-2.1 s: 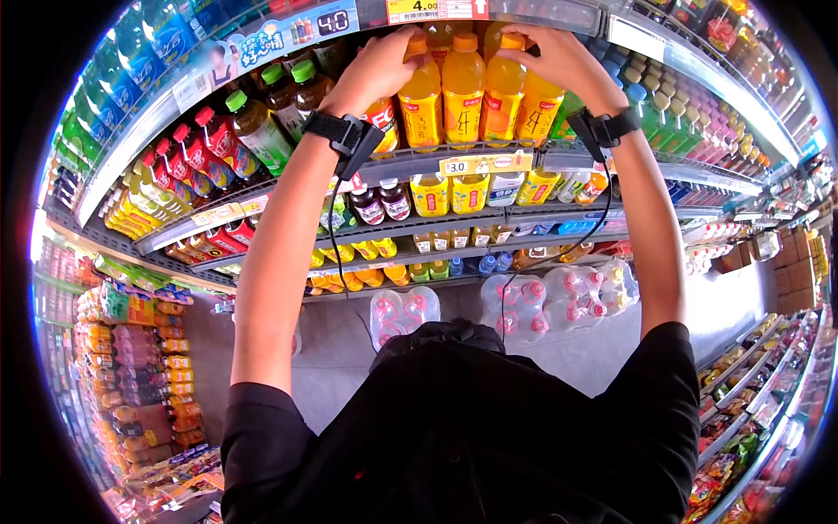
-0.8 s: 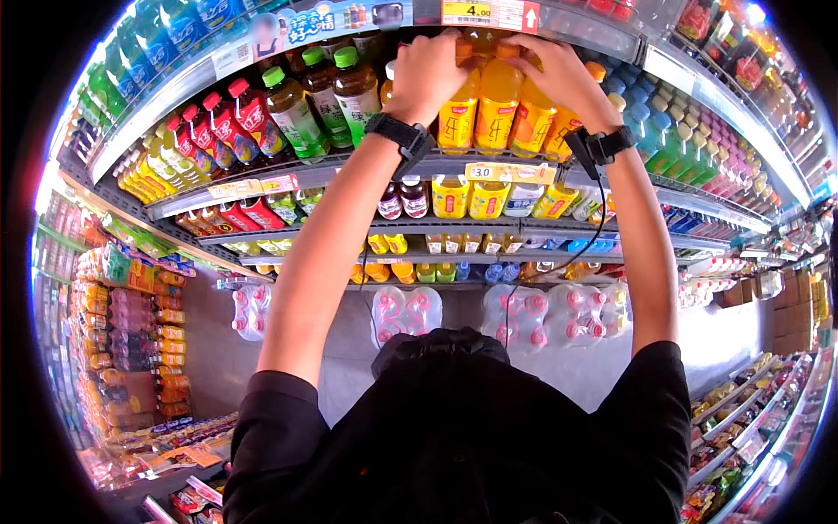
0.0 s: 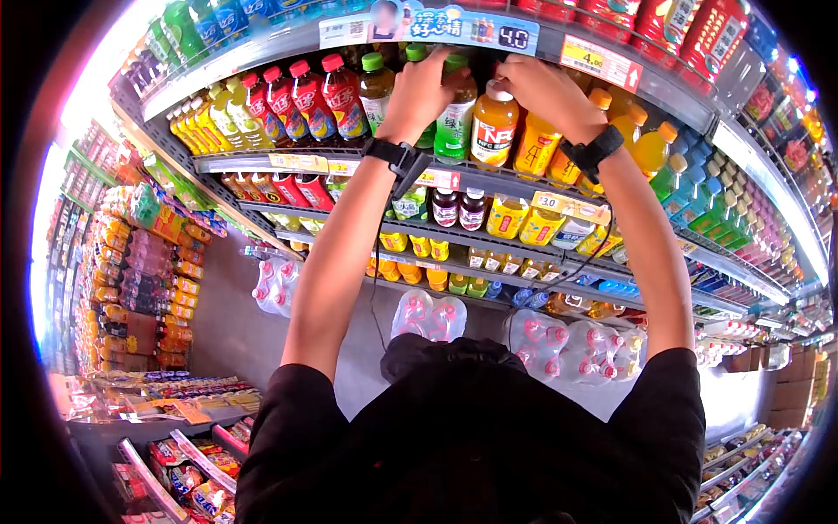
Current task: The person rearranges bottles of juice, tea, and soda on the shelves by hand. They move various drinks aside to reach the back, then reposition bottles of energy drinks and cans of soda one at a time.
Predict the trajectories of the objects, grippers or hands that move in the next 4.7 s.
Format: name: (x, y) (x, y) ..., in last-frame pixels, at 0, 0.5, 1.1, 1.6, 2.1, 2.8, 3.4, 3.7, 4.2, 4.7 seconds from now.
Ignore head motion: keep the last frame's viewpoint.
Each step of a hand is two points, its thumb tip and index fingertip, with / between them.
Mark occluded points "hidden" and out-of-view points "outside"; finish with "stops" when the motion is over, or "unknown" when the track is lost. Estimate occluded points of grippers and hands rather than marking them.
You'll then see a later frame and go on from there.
left hand: (468, 72)/(458, 54) (471, 70)/(462, 54) (389, 77)/(387, 48) (390, 86)/(384, 51) (393, 86)/(390, 54) (390, 138)/(395, 107) (372, 236)/(380, 225) (395, 159)/(409, 135) outside outside
right hand: (505, 88)/(502, 78) (507, 96)/(508, 80) (415, 59)/(417, 32) (413, 64)/(407, 46) (419, 62)/(421, 49) (417, 71)/(412, 46) (420, 178)/(414, 159) (559, 95)/(562, 68) (724, 59)/(738, 58) (695, 46)/(721, 55)

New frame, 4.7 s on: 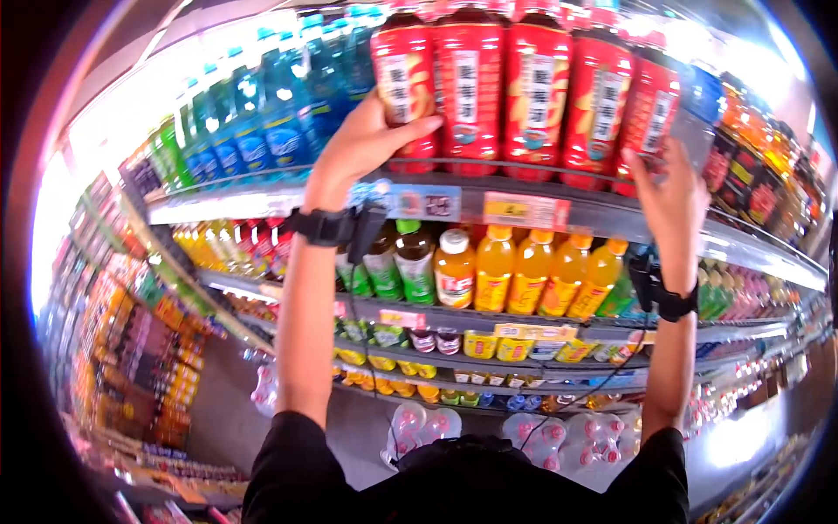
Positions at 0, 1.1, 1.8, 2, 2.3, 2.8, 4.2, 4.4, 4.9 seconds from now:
large cloudy sports drink bottle with blue label: (694, 115) (694, 115) (698, 139) (700, 139) (700, 139) (690, 132) (688, 139) (698, 134) (698, 143)
left hand: (436, 128)/(425, 107) (575, 156)/(594, 116) (707, 192)/(676, 127) (704, 199)/(682, 133) (710, 200)/(682, 125) (715, 162)/(686, 123) (707, 178)/(697, 121) (716, 192)/(734, 161) (739, 188)/(725, 144)
right hand: (627, 150)/(659, 143) (689, 161)/(716, 147) (672, 166)/(719, 151) (673, 168)/(722, 153) (686, 177)/(722, 152) (696, 187)/(716, 154) (765, 325)/(782, 304) (770, 265)/(785, 243) (760, 200)/(777, 176)

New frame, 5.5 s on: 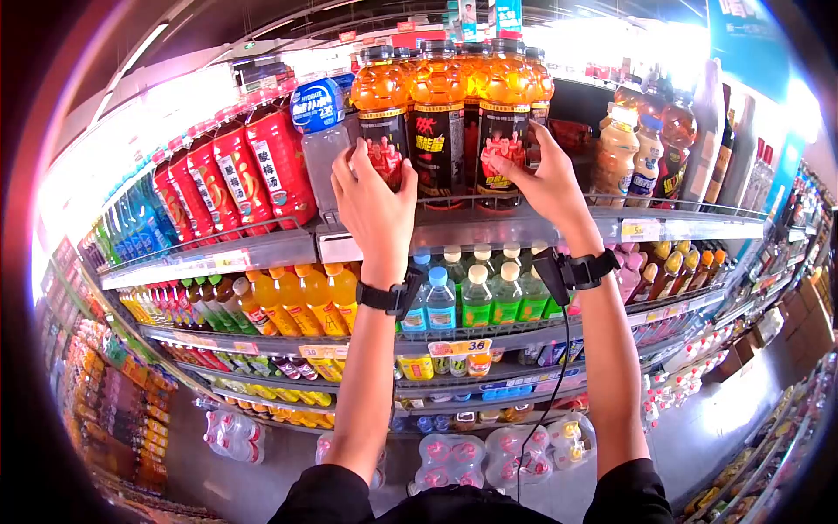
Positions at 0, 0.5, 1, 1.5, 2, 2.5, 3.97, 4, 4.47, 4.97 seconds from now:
orange energy drink bottle with black label: (504, 127) (508, 127) (506, 126) (500, 118) (505, 120) (515, 123) (493, 147) stops
left hand: (403, 160)/(363, 143) (401, 164)/(362, 142) (405, 170)/(367, 134) (484, 159)/(467, 128) (499, 166)/(473, 136) (505, 172)/(483, 156) (418, 162)/(397, 149) (401, 160)/(380, 148) (396, 175)/(367, 163) (385, 177)/(363, 173)
right hand: (493, 161)/(521, 124) (499, 157)/(528, 121) (480, 167)/(526, 121) (483, 160)/(517, 119) (490, 143)/(509, 132) (502, 144)/(521, 131) (463, 111)/(482, 75) (441, 102)/(453, 65) (368, 58)/(353, 45) (368, 58)/(386, 50)

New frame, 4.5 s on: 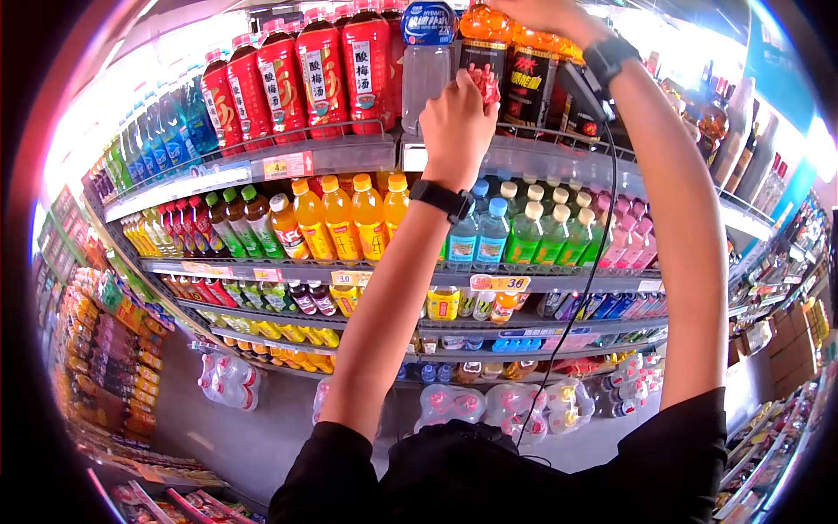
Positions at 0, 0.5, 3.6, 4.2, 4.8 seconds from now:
orange energy drink bottle with black label: (483, 63) (484, 61) hidden (484, 113) hidden

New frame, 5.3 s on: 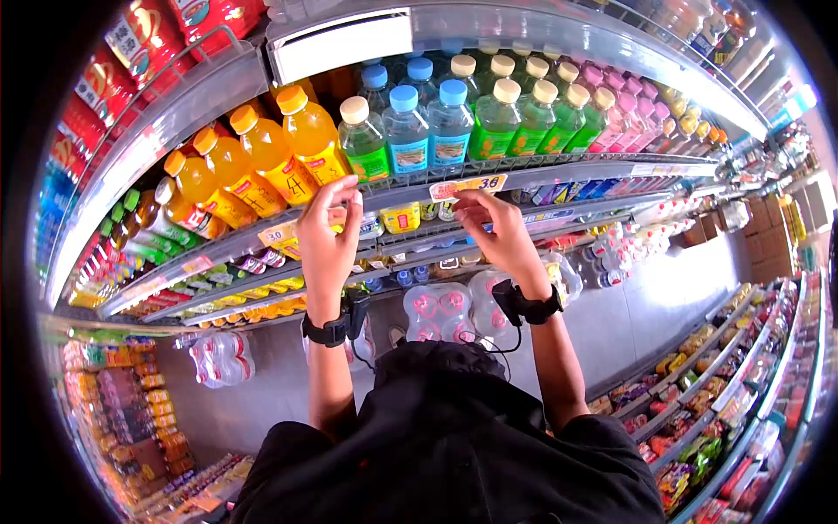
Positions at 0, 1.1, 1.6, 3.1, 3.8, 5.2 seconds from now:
small green-label bottle with cream cap: (364, 141) (374, 147) (375, 148) (324, 231) (350, 204) (454, 125)
small blue-label bottle with blue cap: (406, 132) (406, 132) (406, 132) (367, 151) (358, 154) (372, 146)
small blue-label bottle with blue cap: (449, 127) (449, 127) (449, 127) (415, 135) stops
left hand: (357, 198)/(354, 183) (411, 111)/(411, 83) (412, 112)/(412, 82) (274, 150)/(277, 172) (321, 107)/(323, 129) (412, 113)/(401, 86)
right hand: (461, 215)/(458, 196) (428, 136)/(430, 106) (428, 134)/(433, 100) (350, 125)/(367, 93) (390, 93)/(408, 88) (468, 135)/(449, 77)

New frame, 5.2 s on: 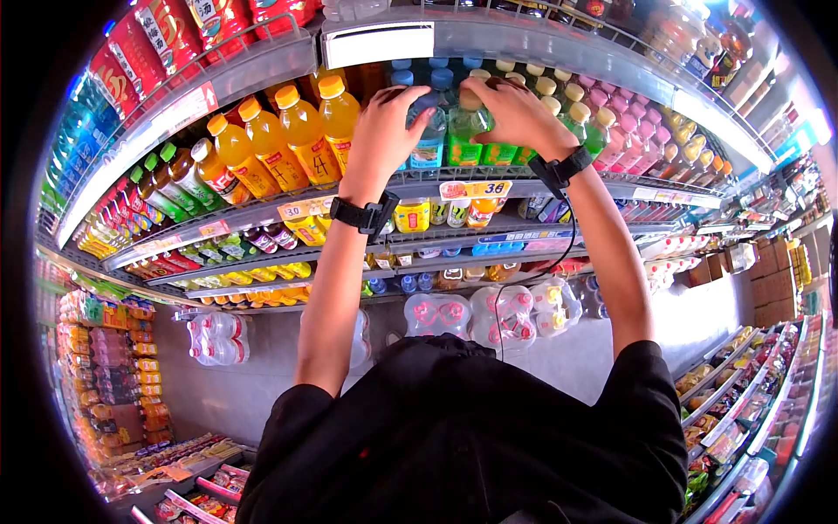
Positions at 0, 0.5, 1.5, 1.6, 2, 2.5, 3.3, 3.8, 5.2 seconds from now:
left hand: (430, 112)/(424, 89) (398, 99)/(404, 77) (434, 298)/(432, 284) (457, 305)/(456, 290) (518, 363)/(516, 352) (666, 355)/(665, 346) (692, 282)/(691, 272) (725, 227)/(723, 214) (727, 213)/(726, 199)
right hand: (478, 139)/(466, 86) (470, 115)/(473, 90) (560, 325)/(575, 304) (572, 345)/(588, 325) (610, 371)/(626, 353) (669, 370)/(679, 355) (708, 288)/(711, 276) (732, 208)/(740, 198) (723, 196)/(727, 186)

